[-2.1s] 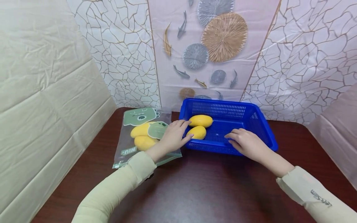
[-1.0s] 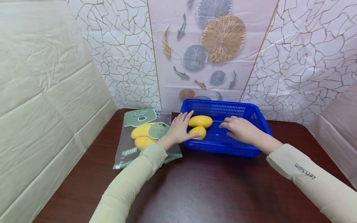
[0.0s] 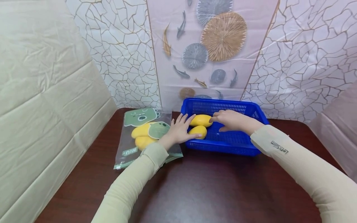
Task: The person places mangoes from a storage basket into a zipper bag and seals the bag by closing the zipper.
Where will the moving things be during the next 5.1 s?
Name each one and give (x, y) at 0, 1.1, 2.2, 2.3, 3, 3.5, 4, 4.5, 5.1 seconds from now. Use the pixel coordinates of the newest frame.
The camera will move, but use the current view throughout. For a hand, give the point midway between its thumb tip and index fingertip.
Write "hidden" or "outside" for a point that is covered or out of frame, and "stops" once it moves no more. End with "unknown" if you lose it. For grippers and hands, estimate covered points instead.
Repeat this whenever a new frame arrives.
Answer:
yellow mango: (198, 132) (198, 132) (198, 133) (198, 133) (205, 133) (209, 132) (215, 129) (219, 128) (221, 125)
right hand: (218, 127) (205, 131) (201, 132) (201, 132) (210, 132) (215, 131) (223, 127) (226, 128) (229, 126)

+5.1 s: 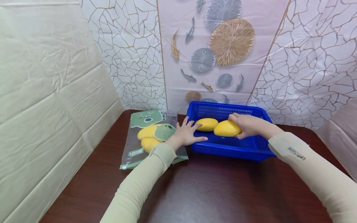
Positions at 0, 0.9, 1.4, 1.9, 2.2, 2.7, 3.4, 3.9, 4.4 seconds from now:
yellow mango: (228, 128) (230, 128) (224, 130) (223, 134) (222, 136) (222, 137) (216, 148) (211, 160) (207, 167)
right hand: (235, 129) (234, 128) (229, 130) (227, 134) (226, 136) (227, 137) (222, 148) (218, 160) (213, 167)

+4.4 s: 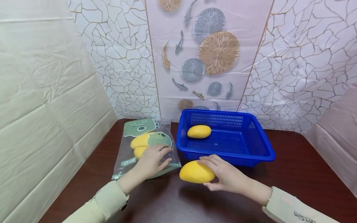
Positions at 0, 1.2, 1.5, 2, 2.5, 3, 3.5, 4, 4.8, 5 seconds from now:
yellow mango: (197, 172) (191, 181) (188, 183) (184, 183) (178, 185) (169, 184) (162, 176) (160, 174) (158, 172) (155, 170)
left hand: (176, 154) (144, 165) (139, 169) (135, 169) (135, 167) (135, 165) (136, 164) stops
right hand: (203, 172) (197, 181) (194, 182) (190, 183) (182, 187) (173, 186) (166, 180) (161, 180) (162, 173) (158, 175)

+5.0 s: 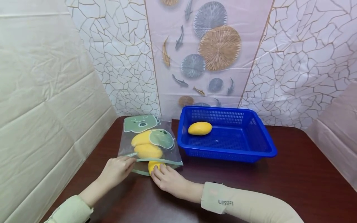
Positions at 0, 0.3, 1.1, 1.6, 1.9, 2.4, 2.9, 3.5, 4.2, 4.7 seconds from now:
yellow mango: (157, 168) (152, 165) (149, 160) (149, 155) (151, 151) (152, 147) stops
right hand: (160, 172) (156, 171) (153, 169) (151, 166) (153, 163) (156, 158) (153, 166) (158, 174) (169, 163) (176, 159)

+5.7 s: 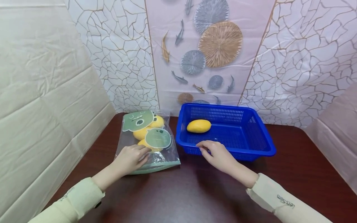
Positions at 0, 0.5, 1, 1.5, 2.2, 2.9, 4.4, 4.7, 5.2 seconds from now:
left hand: (154, 152) (169, 144) (172, 144) (186, 140) (199, 132) (202, 129) (202, 134) unknown
right hand: (201, 147) (211, 143) (221, 140) (229, 138) (229, 137) (229, 135) (219, 123) (216, 119) (214, 116)

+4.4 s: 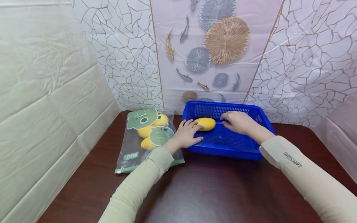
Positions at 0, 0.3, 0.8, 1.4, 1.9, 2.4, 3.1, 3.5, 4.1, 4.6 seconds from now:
right hand: (224, 121) (222, 118) (219, 115) (214, 116) (209, 119) (207, 124) (205, 124) (205, 125) (207, 123) (209, 121)

